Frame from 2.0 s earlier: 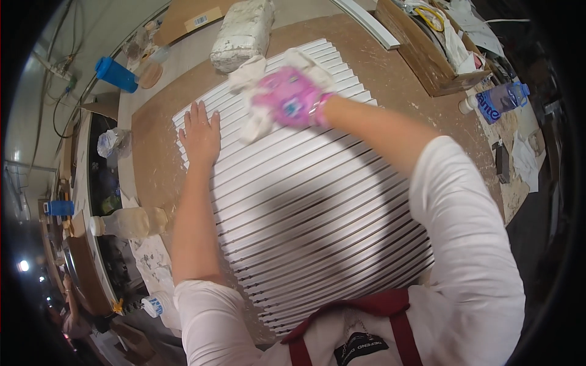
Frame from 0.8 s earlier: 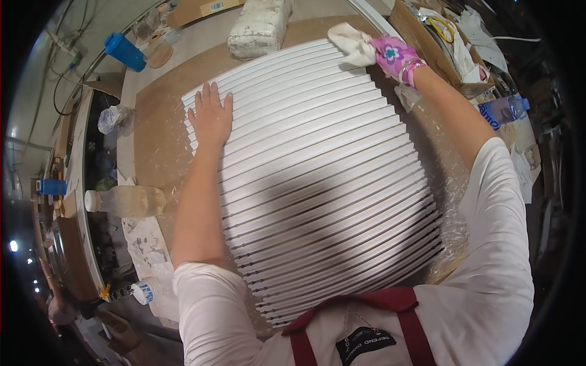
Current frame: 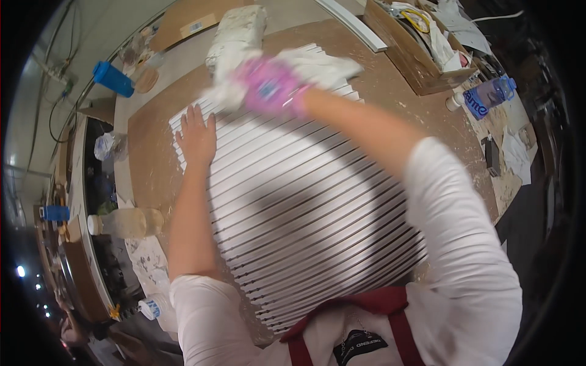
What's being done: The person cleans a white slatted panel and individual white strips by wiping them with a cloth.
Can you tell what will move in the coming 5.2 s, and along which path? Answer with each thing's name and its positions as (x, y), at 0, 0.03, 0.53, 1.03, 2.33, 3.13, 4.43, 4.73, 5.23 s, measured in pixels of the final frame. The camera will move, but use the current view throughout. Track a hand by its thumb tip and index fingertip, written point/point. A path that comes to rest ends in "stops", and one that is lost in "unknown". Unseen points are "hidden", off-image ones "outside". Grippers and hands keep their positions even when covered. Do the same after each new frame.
white wiping cloth: (275, 75) (267, 83) (384, 55) (262, 58) (222, 80) (467, 145) (364, 304) (363, 305) (474, 231)
white slatted panel: (298, 188) (298, 188) (298, 188) (298, 188) (298, 188) (298, 188) (324, 201) (317, 202) (312, 208)
left hand: (213, 118)/(198, 107) (212, 120)/(197, 108) (221, 113)/(202, 101) (257, 56)/(247, 42) (187, 106)/(164, 91) (218, 129)/(200, 113) (263, 107)/(251, 102) (254, 105)/(246, 104) (179, 176)/(180, 160)
right hand: (283, 70)/(282, 60) (254, 93)/(254, 81) (380, 28)/(376, 33) (320, 43)/(316, 26) (250, 92)/(239, 77) (483, 142)/(477, 127) (352, 302)/(343, 289) (352, 308)/(344, 294) (493, 229)/(488, 215)

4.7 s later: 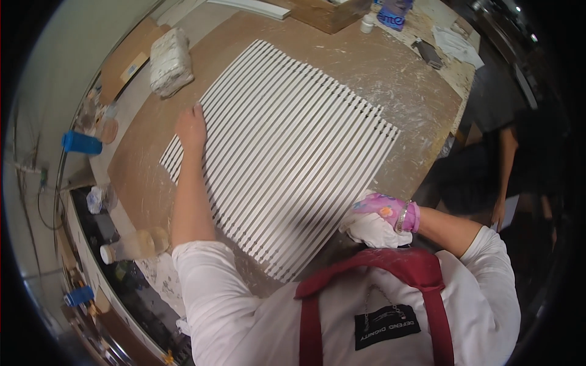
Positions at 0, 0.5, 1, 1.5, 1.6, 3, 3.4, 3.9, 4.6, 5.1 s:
white wiping cloth: (374, 229) (437, 115) (399, 104) (396, 83) stops
left hand: (199, 105)/(193, 109) (160, 181)/(156, 169) (309, 258)/(296, 231) (312, 254)/(294, 235) (313, 254)/(298, 234) (329, 256)/(333, 239) (319, 258)/(329, 237) (319, 258)/(329, 238) (314, 247)/(310, 226) (313, 249)/(297, 229)
right hand: (363, 234)/(349, 225) (452, 100)/(442, 93) (397, 109)/(393, 93) (400, 139)/(390, 137) (400, 167)/(390, 171) (397, 166)/(392, 163) (375, 161)/(365, 159) (385, 160)/(372, 164) (378, 176)/(366, 170) (364, 180)/(357, 185)

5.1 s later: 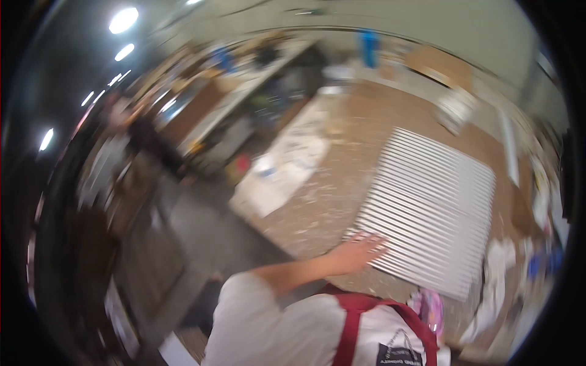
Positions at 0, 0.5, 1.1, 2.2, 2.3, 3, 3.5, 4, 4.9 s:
white wiping cloth: (492, 285) (492, 285) (492, 285) (492, 285) (492, 285) (492, 285) (492, 285) (492, 285) (413, 209)
left hand: (367, 267)/(386, 249) (363, 264)/(377, 240) (367, 251)/(381, 234) (366, 258)/(384, 231) (366, 258)/(384, 230) (362, 253)/(384, 230) (368, 258)/(382, 232) (372, 266)/(391, 240) (411, 225)/(425, 225)
right hand: (428, 289)/(421, 287) (412, 306)/(426, 295) (415, 300)/(426, 294) (415, 301)/(429, 292) (415, 301)/(429, 292) (415, 301)/(429, 292) (421, 300)/(429, 296) (464, 317)/(470, 307) (429, 269)/(433, 250)

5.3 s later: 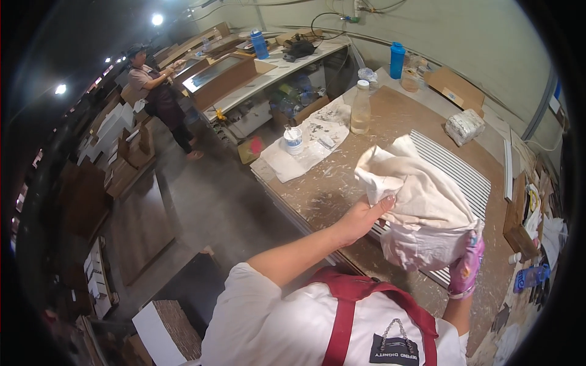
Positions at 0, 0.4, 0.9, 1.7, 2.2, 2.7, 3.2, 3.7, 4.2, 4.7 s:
white wiping cloth: (419, 203) (412, 179) (426, 203) (427, 238) (431, 267) (438, 225) (484, 286) (485, 311) (472, 294) (421, 202)
white slatted panel: (453, 178) (453, 178) (453, 178) (453, 178) (453, 178) (453, 178) (453, 178) (453, 178) (438, 206) (429, 209)
left hand: (391, 199)/(395, 191) (408, 116)/(422, 114) (424, 141)/(430, 138) (423, 168)/(438, 190) (453, 227)/(454, 233) (387, 247)/(403, 213) (379, 245)/(397, 211) (368, 237)/(386, 201) (362, 231)/(370, 194) (401, 182)/(407, 168)
right hand: (468, 238)/(471, 225) (468, 259)/(460, 234) (483, 232)/(481, 221) (481, 251)/(471, 235) (468, 273)/(466, 262) (425, 236)/(435, 215) (494, 270)/(495, 263) (488, 295)/(491, 287) (475, 280)/(481, 273) (429, 212)/(432, 202)

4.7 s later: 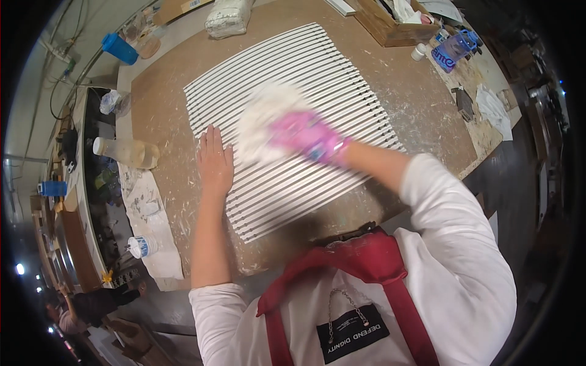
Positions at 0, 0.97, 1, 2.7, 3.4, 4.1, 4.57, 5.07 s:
white wiping cloth: (270, 124) (271, 77) (267, 75) (306, 58) (266, 21) (267, 105) (290, 118) (342, 73)
left hand: (231, 147)/(218, 129) (261, 80)/(254, 72) (250, 73)/(244, 67) (303, 82)/(295, 71) (215, 63)/(208, 52) (214, 80)/(206, 73) (215, 77)/(206, 70) (201, 112)/(198, 104)
right hand: (287, 134)/(278, 122) (314, 82)/(299, 67) (303, 87)/(290, 68) (301, 46)/(297, 33) (254, 26)/(251, 14) (283, 78)/(277, 70) (304, 111)/(301, 102) (323, 95)/(327, 85)

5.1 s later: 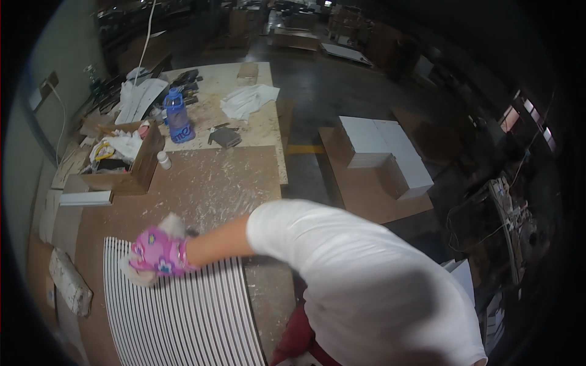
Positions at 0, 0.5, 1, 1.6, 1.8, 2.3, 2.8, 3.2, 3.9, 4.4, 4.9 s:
white wiping cloth: (151, 252) (158, 341) (169, 362) (160, 333) (182, 293) (177, 303) (218, 209) stops
long white strip: hidden hidden hidden hidden hidden hidden (251, 332) (246, 328) (252, 312) stops
left hand: outside/(138, 363) outside outside outside outside outside outside outside outside/(236, 365) (264, 365)/(241, 364) (261, 365)/(243, 364)
right hand: (164, 277)/(157, 270) (181, 360)/(162, 362) (169, 365)/(158, 364) (165, 333)/(157, 334) (189, 308)/(180, 311) (176, 294)/(164, 297) (250, 283)/(213, 278) (245, 295)/(211, 289) (254, 248)/(241, 235) stops

